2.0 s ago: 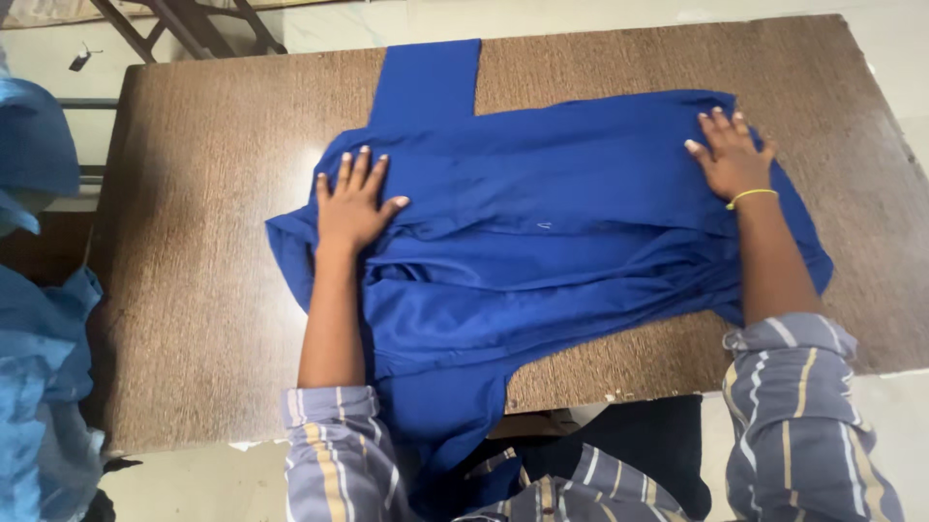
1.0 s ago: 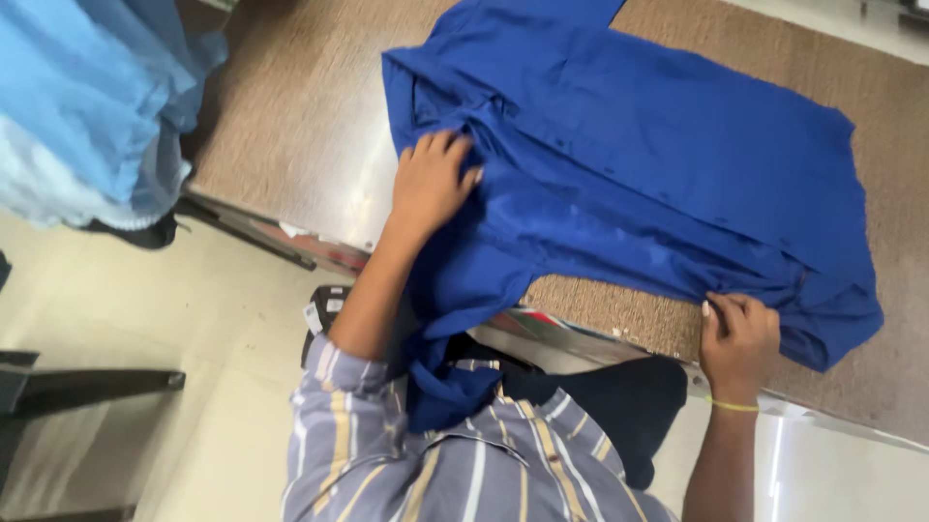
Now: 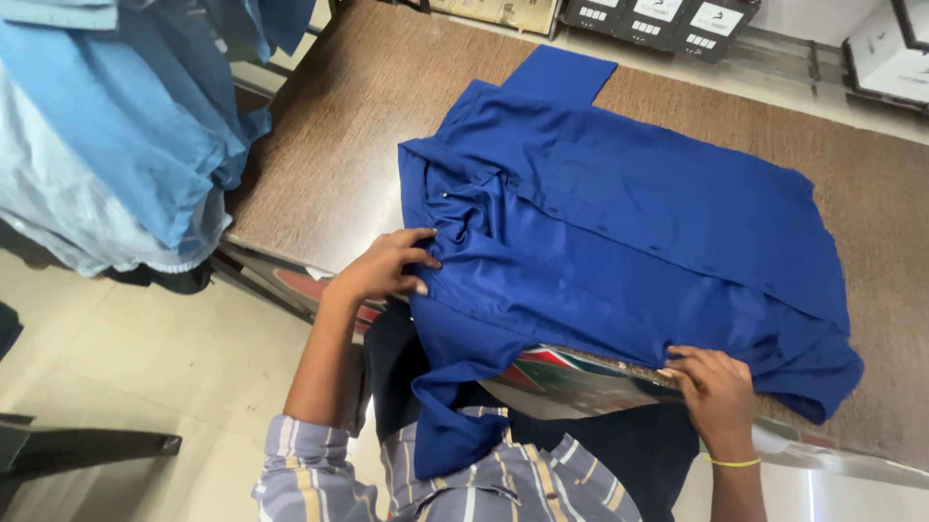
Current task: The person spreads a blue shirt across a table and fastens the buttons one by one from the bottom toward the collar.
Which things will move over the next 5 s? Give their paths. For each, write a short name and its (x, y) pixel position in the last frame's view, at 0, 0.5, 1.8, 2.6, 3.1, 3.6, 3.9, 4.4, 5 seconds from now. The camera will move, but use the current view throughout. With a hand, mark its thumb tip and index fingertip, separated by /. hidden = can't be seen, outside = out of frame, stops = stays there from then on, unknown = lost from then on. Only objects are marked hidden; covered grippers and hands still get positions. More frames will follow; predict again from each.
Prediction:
royal blue button-up shirt: (610, 244) (606, 243) (636, 227) (634, 257) (616, 251) (618, 257) (633, 251) (622, 241) (613, 231)
left hand: (423, 293)/(437, 264) (444, 293)/(447, 275) (426, 195)/(439, 190) (473, 178)/(471, 175) (453, 194)/(438, 186) (450, 202)/(447, 189) (468, 195)/(472, 185) (461, 193)/(457, 189) (455, 182)/(452, 173)
right hand: (671, 368)/(674, 362) (691, 339)/(694, 340) (870, 371)/(872, 358) (880, 396)/(889, 381) (838, 330)/(842, 321) (745, 319)/(786, 289) (759, 286)/(794, 269) unknown

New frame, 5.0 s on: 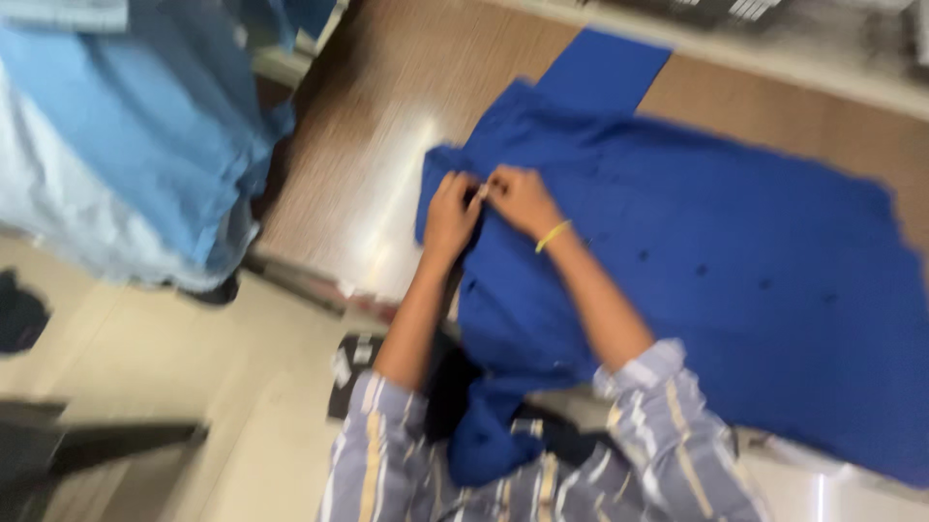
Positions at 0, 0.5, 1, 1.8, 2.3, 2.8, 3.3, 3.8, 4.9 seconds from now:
left hand: (479, 200)/(475, 191) (477, 203)/(476, 186) (464, 194)/(447, 168) (464, 222)/(455, 220) (467, 220)/(455, 214) (473, 198)/(460, 198) (459, 204)/(449, 207) (464, 203)/(457, 210) (466, 201)/(463, 214)
right hand: (482, 193)/(489, 187) (481, 216)/(489, 202) (477, 199)/(481, 199) (475, 204)/(481, 205) (477, 203)/(482, 199) (480, 196)/(478, 193) (474, 200)/(476, 198) (480, 202)/(478, 200) (478, 207)/(476, 200)

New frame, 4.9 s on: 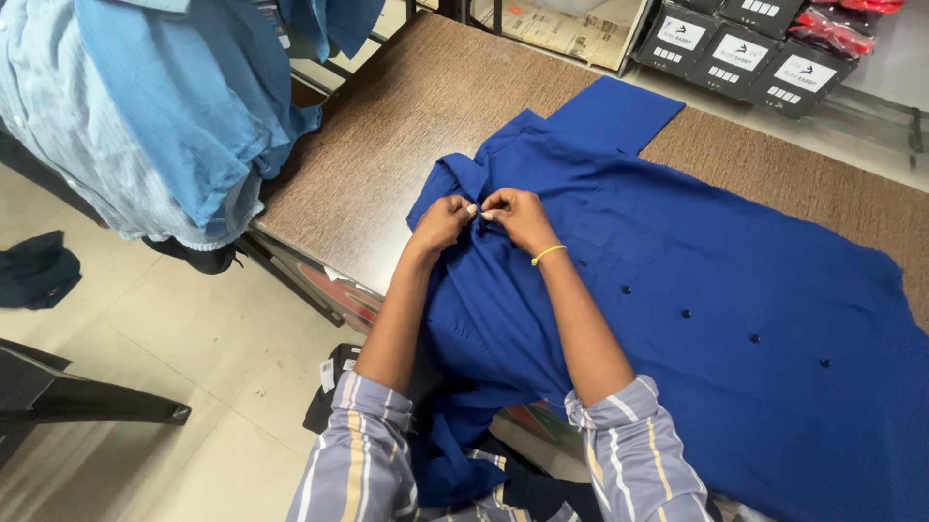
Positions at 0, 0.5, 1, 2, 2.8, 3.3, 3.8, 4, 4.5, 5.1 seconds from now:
left hand: (475, 207)/(471, 218) (476, 205)/(472, 217) (480, 204)/(469, 209) (475, 201)/(470, 209) (469, 207)/(462, 196) (476, 203)/(465, 200) (475, 205)/(465, 202) (475, 205)/(467, 200) (525, 246)/(506, 238) (524, 240)/(508, 234)
right hand: (486, 214)/(485, 208) (483, 215)/(485, 210) (484, 213)/(484, 207) (481, 211)/(492, 208) (528, 200)/(514, 194) (547, 238)/(550, 231) (526, 252)/(528, 238) (531, 249)/(529, 238) (540, 249)/(532, 235) (536, 237)/(542, 235)

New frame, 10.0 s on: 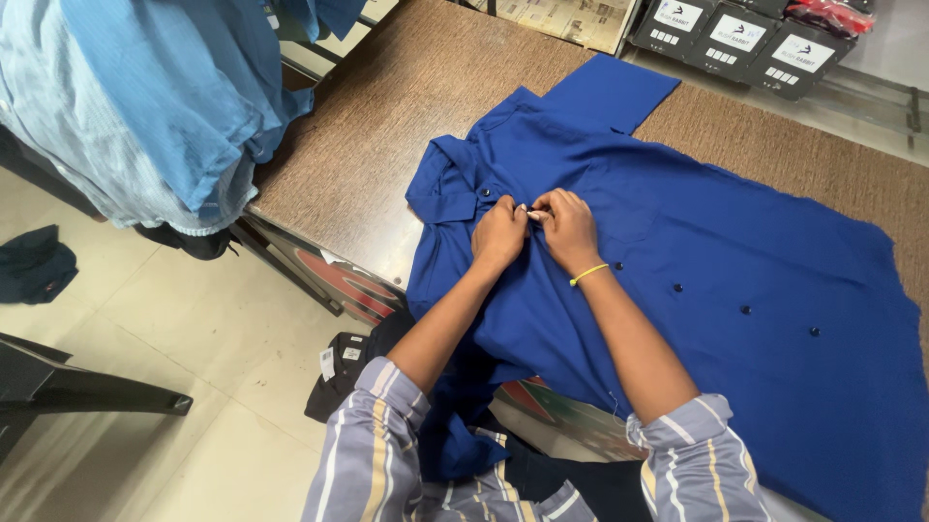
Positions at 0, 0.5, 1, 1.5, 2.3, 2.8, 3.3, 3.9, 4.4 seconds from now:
royal blue button-up shirt: (634, 268) (638, 267) (635, 259) (626, 251) (629, 248) (633, 245) (639, 252) (636, 249) (644, 247)
left hand: (523, 206)/(514, 217) (521, 205)/(513, 214) (508, 169)/(483, 138) (498, 154)/(477, 125) (497, 156)/(478, 127) (498, 156)/(479, 128) (499, 158)/(481, 129) (502, 153)/(487, 121) (562, 217)/(556, 213)
right hand: (537, 212)/(540, 208) (554, 202)/(551, 198) (615, 187)/(662, 174) (722, 243)/(764, 227) (627, 207)/(636, 199) (556, 222)/(560, 206) (577, 209)/(570, 202) (565, 224)/(579, 220) (571, 218)/(577, 215)

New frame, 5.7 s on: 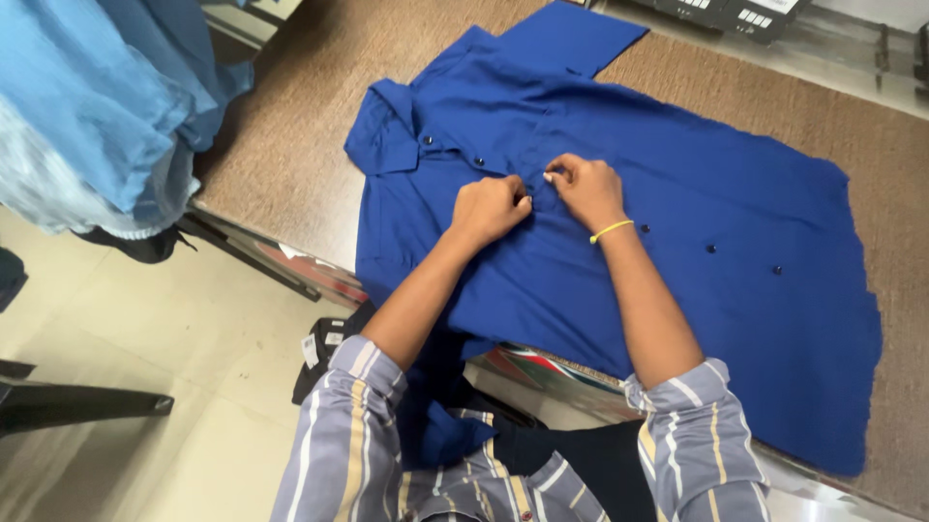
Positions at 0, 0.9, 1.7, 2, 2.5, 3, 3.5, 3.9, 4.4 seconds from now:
left hand: (530, 200)/(518, 196) (529, 200)/(518, 196) (528, 175)/(524, 188) (531, 187)/(525, 199) (528, 172)/(524, 188) stops

